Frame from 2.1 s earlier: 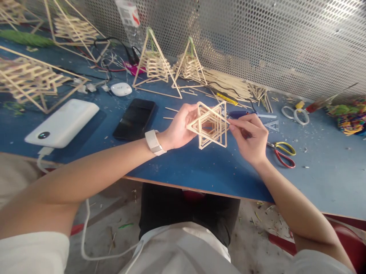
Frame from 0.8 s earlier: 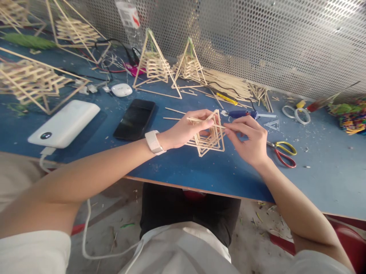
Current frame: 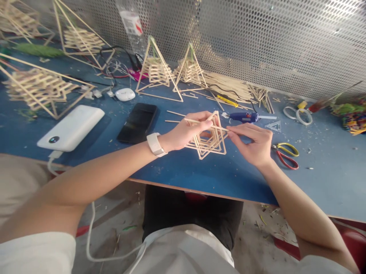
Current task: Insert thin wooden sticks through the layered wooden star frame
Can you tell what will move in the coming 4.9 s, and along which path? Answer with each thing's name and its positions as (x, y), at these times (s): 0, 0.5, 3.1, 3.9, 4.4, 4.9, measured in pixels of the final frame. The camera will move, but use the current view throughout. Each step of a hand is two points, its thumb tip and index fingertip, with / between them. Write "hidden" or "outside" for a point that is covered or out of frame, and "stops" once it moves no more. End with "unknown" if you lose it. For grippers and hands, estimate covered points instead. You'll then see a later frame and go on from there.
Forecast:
red and yellow scissors: (284, 153) (284, 153) (284, 153) (283, 152) (290, 161) (289, 161)

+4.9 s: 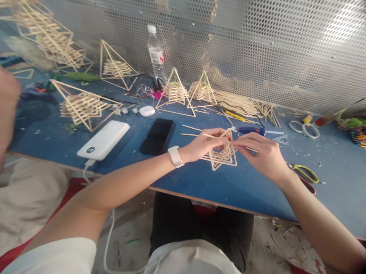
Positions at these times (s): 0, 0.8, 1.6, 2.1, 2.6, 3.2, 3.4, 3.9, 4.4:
layered wooden star frame: (221, 151) (216, 148) (219, 148) (216, 143) (216, 147) (221, 153) (221, 153) (219, 151) (214, 158)
thin wooden stick: (229, 142) (224, 141) (226, 141) (224, 134) (226, 140) (231, 146) (231, 145) (229, 144) (227, 157)
yellow utility knife: (235, 116) (235, 116) hidden hidden hidden (252, 158) (251, 158) (253, 157) (259, 157)
left hand: (228, 140)/(231, 141) (227, 141)/(226, 140) (228, 141)/(227, 141) (224, 133)/(226, 134) (227, 137)/(228, 139) (232, 144)/(232, 145) (232, 144)/(231, 145) (230, 142)/(230, 143) (228, 152)/(228, 155)

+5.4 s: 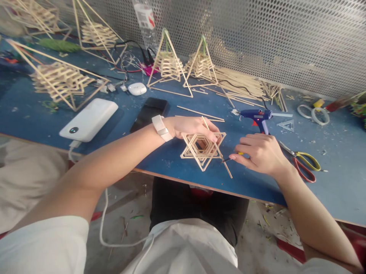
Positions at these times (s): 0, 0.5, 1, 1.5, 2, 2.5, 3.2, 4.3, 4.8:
layered wooden star frame: (202, 147) (202, 147) (202, 147) (204, 147) (224, 146) (222, 150) (222, 150) (226, 146) (225, 146)
thin wooden stick: (217, 147) (217, 147) (217, 148) (218, 148) (228, 136) (229, 137) (224, 142) (231, 138) (230, 140)
yellow utility knife: (239, 155) (239, 156) (238, 155) (240, 154) (253, 146) (246, 144) (245, 146) (261, 145) (259, 146)
left hand: (219, 142)/(221, 145) (218, 142)/(221, 145) (219, 143)/(220, 145) (221, 143)/(220, 147) (237, 138)/(236, 139) (228, 126)/(231, 126) (220, 143)/(222, 142) (231, 143)/(237, 131) (238, 138)/(243, 137)
right hand: (230, 155)/(240, 154) (229, 157)/(239, 154) (228, 158)/(238, 154) (230, 159)/(241, 154) (233, 146)/(238, 141) (231, 148)/(236, 146) (231, 147)/(230, 146) (236, 147)/(240, 145) (236, 146)/(239, 147)

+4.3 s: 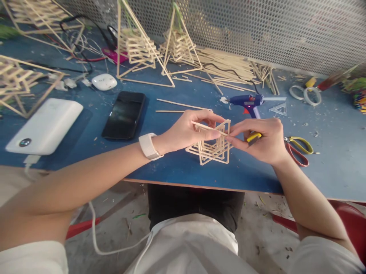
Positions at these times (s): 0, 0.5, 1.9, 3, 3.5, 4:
layered wooden star frame: (212, 143) (211, 144) (206, 141) (205, 135) (206, 141) (208, 142)
thin wooden stick: (220, 132) (219, 134) (218, 130) (214, 122) (217, 129) (218, 130)
yellow utility knife: (253, 137) (252, 138) (250, 134) (257, 133) (245, 143) (244, 141)
left hand: (220, 138)/(226, 122) (227, 132)/(233, 129) (222, 129)/(225, 126) (220, 118)/(221, 118) (222, 127)/(225, 124) (222, 128)/(225, 126)
right hand: (227, 141)/(231, 139) (226, 140)/(230, 141) (226, 138)/(225, 132) (232, 132)/(230, 129) (228, 135)/(221, 132) (227, 136)/(222, 135)

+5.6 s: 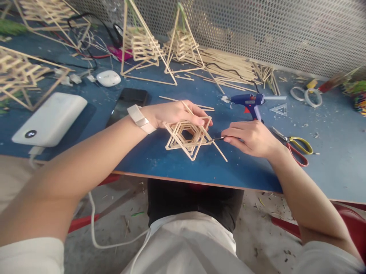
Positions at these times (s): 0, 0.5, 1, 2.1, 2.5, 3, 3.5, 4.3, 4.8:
yellow utility knife: (228, 137) (222, 139) (222, 141) (225, 141) (225, 142) stops
right hand: (225, 140)/(222, 138) (218, 142)/(222, 138) (219, 145)/(219, 140) (218, 145)/(224, 141) (221, 145)/(226, 139) (218, 146)/(221, 140) (219, 147)/(221, 140) stops

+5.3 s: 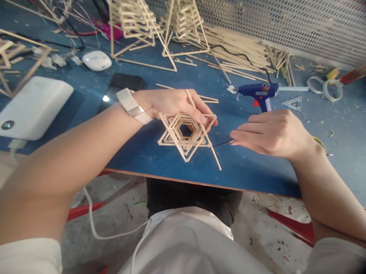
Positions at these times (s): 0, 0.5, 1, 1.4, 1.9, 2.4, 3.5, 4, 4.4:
yellow utility knife: (236, 140) (229, 142) (226, 144) (225, 143) (225, 143) (225, 143) (240, 133) (232, 138) (227, 141)
right hand: (233, 143)/(239, 137) (226, 147)/(230, 140) (221, 147)/(226, 141) (219, 147)/(224, 140) (220, 148)/(223, 140) (220, 148)/(225, 140) (237, 136)/(242, 133) (224, 142)/(228, 139) (220, 145)/(226, 140)

